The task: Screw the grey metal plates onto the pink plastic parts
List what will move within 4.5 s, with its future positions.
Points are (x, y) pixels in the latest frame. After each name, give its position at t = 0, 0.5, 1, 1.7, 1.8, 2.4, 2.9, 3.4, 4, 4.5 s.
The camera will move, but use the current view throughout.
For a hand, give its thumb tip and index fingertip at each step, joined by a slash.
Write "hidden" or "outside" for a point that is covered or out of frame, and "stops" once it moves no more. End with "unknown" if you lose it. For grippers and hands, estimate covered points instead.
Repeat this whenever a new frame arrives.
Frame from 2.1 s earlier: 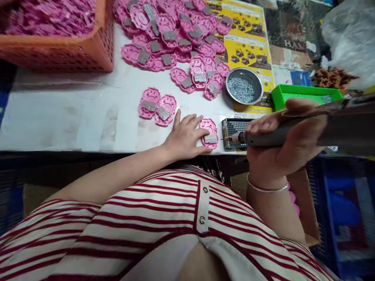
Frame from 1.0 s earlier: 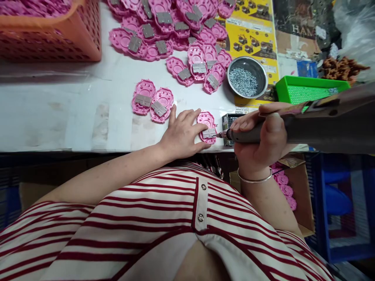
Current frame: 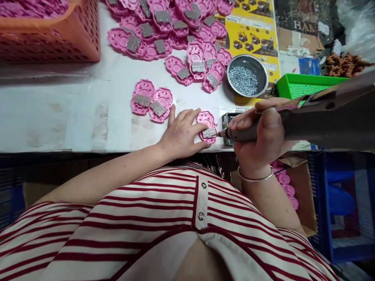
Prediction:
grey electric screwdriver: (299, 122) (310, 130) (348, 149) (315, 116) (311, 114) (301, 109) (336, 126) (348, 144) (297, 121) (317, 133)
left hand: (209, 142)/(207, 129) (208, 143)/(205, 128) (233, 139)/(233, 138) (208, 144)/(206, 130) (209, 144)/(207, 130) (209, 144)/(208, 131) (214, 141)/(214, 121) (229, 133)/(230, 127) (208, 142)/(204, 129) (208, 141)/(204, 129)
right hand: (265, 112)/(255, 104) (304, 112)/(286, 104) outside/(355, 121) (279, 109)/(261, 102) (274, 104)/(256, 99) (260, 100)/(245, 110) (341, 101)/(311, 99) outside/(343, 110) (250, 118)/(242, 106) unknown

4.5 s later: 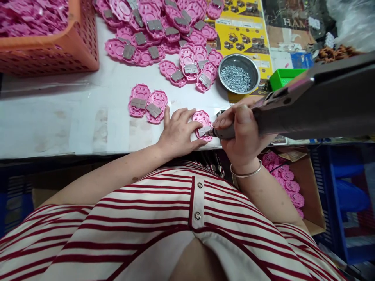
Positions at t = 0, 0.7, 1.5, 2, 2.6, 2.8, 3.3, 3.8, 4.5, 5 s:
grey electric screwdriver: (303, 121) (343, 143) (275, 104) (285, 107) (300, 112) (310, 112) (320, 120) (320, 124) (316, 130) (322, 132)
left hand: (205, 139)/(202, 128) (228, 138)/(228, 129) (206, 141)/(203, 129) (205, 141)/(204, 128) (206, 144)/(204, 122) (205, 145)/(203, 121) (203, 143)/(199, 122) (205, 143)/(201, 128) (201, 140)/(198, 126) (211, 144)/(211, 124)

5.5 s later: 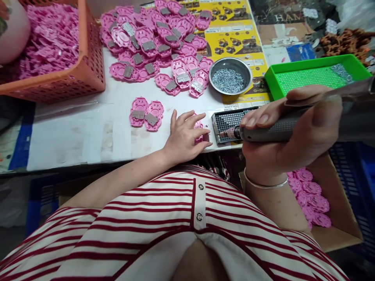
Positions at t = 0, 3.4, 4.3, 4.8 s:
grey electric screwdriver: (305, 126) (336, 155) (321, 148) (320, 148)
grey metal plate: hidden hidden (194, 131) (185, 125)
left hand: (209, 141)/(209, 134) (206, 142)/(208, 132) (198, 134)/(195, 131) (200, 127)/(195, 119)
right hand: (319, 91)/(291, 98) outside/(372, 129) outside/(343, 123) unknown

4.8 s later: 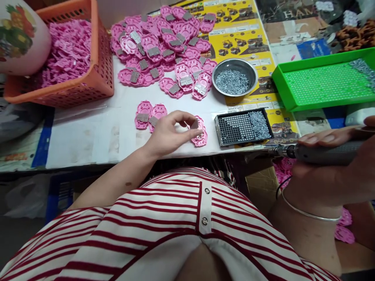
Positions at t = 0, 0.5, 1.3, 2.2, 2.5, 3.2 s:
grey electric screwdriver: (334, 154) (333, 155) (327, 151) (325, 152) hidden hidden
grey metal plate: (189, 127) (192, 131) (199, 133) (200, 134) stops
left hand: (202, 130)/(197, 122) (198, 138)/(196, 124) (201, 136)/(200, 123) (202, 136)/(204, 121) (201, 137)/(205, 126) (202, 140)/(204, 128)

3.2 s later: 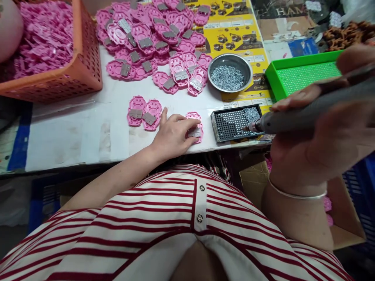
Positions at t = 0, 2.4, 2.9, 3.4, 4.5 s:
grey electric screwdriver: hidden hidden (273, 123) (268, 112) (254, 99)
left hand: (198, 137)/(200, 124) (210, 147)/(209, 147) (206, 143)/(204, 128) (200, 135)/(197, 132) (201, 134)/(200, 132)

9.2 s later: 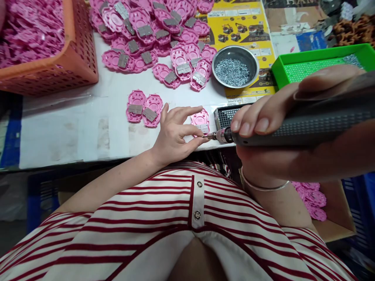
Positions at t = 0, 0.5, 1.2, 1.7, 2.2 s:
grey electric screwdriver: hidden hidden (291, 109) (294, 112) (298, 114)
left hand: (208, 136)/(203, 138) (207, 142)/(201, 123) (204, 138)/(202, 124) (200, 127)/(200, 121) (199, 131)/(201, 127)

